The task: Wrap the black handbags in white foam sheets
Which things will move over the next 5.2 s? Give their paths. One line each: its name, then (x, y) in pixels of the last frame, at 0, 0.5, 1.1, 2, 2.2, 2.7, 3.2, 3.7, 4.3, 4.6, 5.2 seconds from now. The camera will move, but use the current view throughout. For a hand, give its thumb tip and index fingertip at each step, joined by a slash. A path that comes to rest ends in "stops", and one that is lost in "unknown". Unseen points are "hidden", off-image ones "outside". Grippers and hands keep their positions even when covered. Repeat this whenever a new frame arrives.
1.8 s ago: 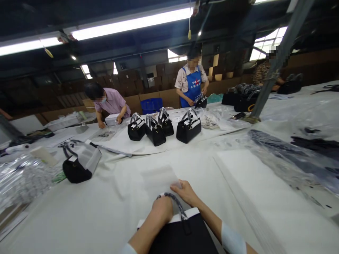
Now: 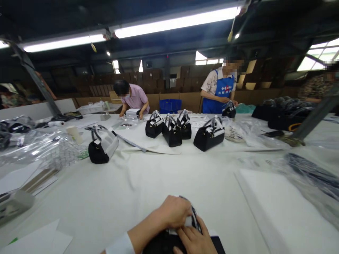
black handbag: (177, 242) outside (178, 253) (178, 253) (178, 253) (178, 253) outside outside outside outside outside
white foam sheet: (184, 223) (188, 206) (172, 209) (173, 247) (172, 249) (185, 248) outside outside outside outside hidden
left hand: (189, 212)/(187, 212) (194, 204)/(186, 199) (172, 219)/(166, 217) (193, 245)/(188, 238) (191, 253)/(184, 233) outside/(188, 233) outside outside outside outside outside

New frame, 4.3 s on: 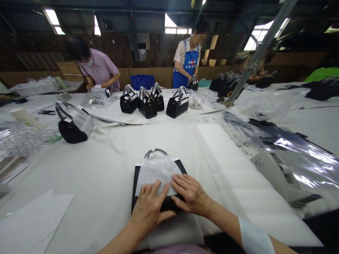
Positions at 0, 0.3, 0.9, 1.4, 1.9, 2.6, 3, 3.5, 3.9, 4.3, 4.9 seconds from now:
black handbag: (160, 190) (159, 193) (160, 199) (160, 203) (163, 202) (162, 188) (162, 190) (160, 190) (160, 185) (162, 183) (162, 186)
white foam sheet: (158, 176) (157, 177) (168, 241) (169, 250) (177, 244) (171, 251) (172, 251) (170, 240) (166, 243) (161, 251) (160, 245)
left hand: (172, 211)/(168, 183) (172, 212)/(168, 184) (166, 208)/(177, 197) (165, 208)/(176, 196) (166, 202)/(188, 201) (166, 192)/(184, 185) (167, 198)/(186, 195) (170, 199)/(179, 192) (169, 207)/(164, 172) (168, 205)/(162, 175) (160, 198)/(165, 184)
right hand: (174, 197)/(170, 183) (179, 198)/(176, 188) (191, 239)/(200, 231) outside (180, 248)/(175, 246) outside outside (168, 178)/(161, 170) (168, 179)/(161, 171) outside outside

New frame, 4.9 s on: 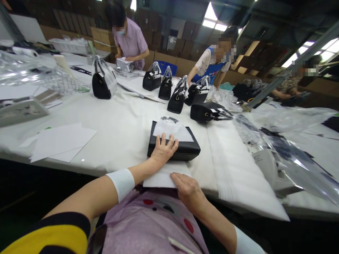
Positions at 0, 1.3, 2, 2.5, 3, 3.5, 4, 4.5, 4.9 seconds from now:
white foam sheet: (165, 174) (172, 153) (176, 149) (176, 151) (177, 147) (174, 142) (174, 140) (175, 139) (177, 142)
left hand: (171, 148)/(178, 140) (169, 140)/(172, 134) (174, 136)/(175, 135) (177, 145)/(183, 140) (174, 144)/(182, 142) (168, 144)/(165, 140) (167, 136)/(162, 138) (168, 132)/(166, 133) (171, 163)/(179, 142)
right hand: (178, 181)/(170, 181) (181, 143)/(182, 146) (187, 143)/(182, 146) (187, 144)/(182, 147) (182, 138)/(180, 142) (179, 138)/(181, 143) (179, 137)/(184, 138) (178, 139)/(176, 141) (190, 131)/(185, 131)

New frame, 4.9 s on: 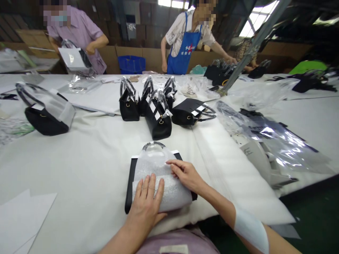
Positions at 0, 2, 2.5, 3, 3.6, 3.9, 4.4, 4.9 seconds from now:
piece of clear tape: hidden (310, 189) (294, 203) (311, 219) (186, 191) (175, 178) (173, 176) (172, 169)
right hand: (173, 166)/(167, 165) (316, 183)/(317, 190) (301, 197)/(297, 201) (317, 216)/(312, 219) (190, 192)/(190, 197) (179, 176)/(177, 175) (176, 174)/(177, 174) (172, 165)/(170, 152)

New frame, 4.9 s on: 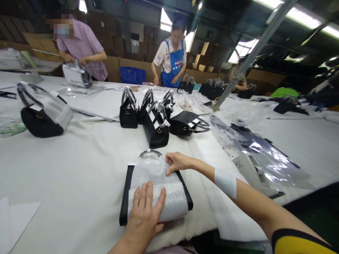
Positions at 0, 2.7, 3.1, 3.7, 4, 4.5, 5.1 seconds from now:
piece of clear tape: hidden (280, 214) (296, 224) (151, 211) (139, 190) (137, 188) hidden
right hand: (168, 174)/(167, 161) (285, 208)/(283, 211) (299, 221)/(303, 228) (151, 208)/(152, 206) (140, 188)/(139, 185) (139, 187)/(139, 183) (125, 164)/(129, 150)

